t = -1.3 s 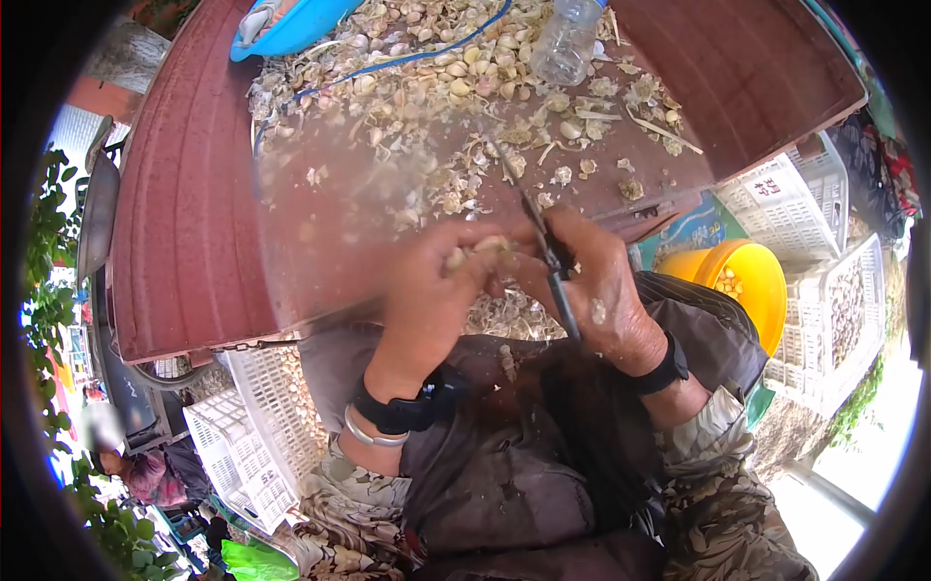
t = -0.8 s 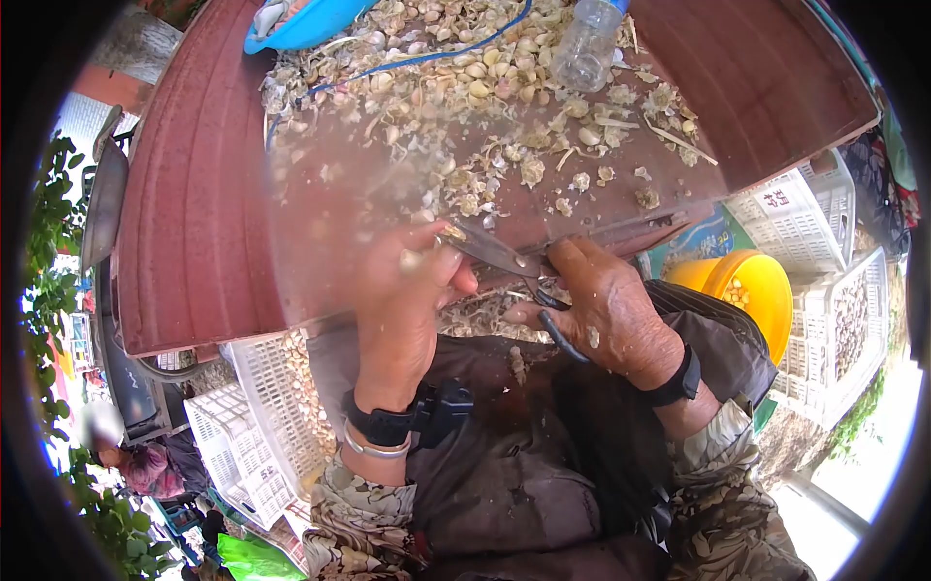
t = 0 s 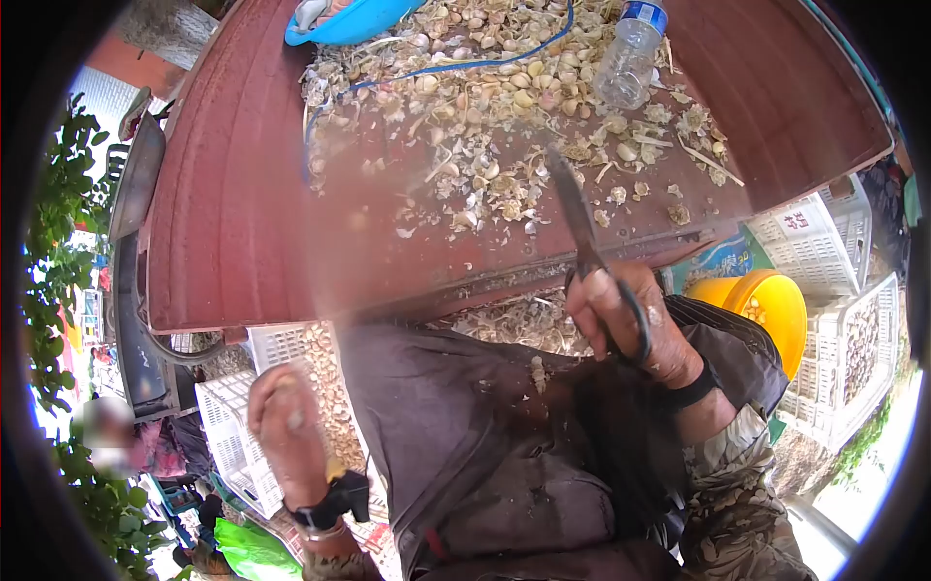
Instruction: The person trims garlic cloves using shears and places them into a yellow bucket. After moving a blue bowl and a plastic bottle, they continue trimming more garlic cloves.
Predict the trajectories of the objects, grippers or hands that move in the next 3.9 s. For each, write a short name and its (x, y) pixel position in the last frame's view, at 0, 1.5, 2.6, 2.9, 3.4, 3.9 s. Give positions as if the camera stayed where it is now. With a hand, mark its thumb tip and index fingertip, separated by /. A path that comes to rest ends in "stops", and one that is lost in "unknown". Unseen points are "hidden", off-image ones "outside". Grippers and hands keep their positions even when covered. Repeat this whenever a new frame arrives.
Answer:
black-handled metal shears: (588, 254) (613, 239) (599, 186) (606, 196) stops
blue plastic bowl with cloths: (354, 12) (354, 12) (354, 12) (354, 12) (354, 12) (326, 3)
left hand: (286, 387)/(287, 374) (291, 386)/(288, 379) (434, 183)/(449, 172) (254, 491)/(270, 460) (291, 245)/(288, 214) (331, 173)/(337, 162)
right hand: (581, 275)/(582, 320) (602, 247)/(605, 282) (610, 210)/(628, 193) (619, 207)/(632, 167) (317, 15)/outside (396, 29)/(373, 20)

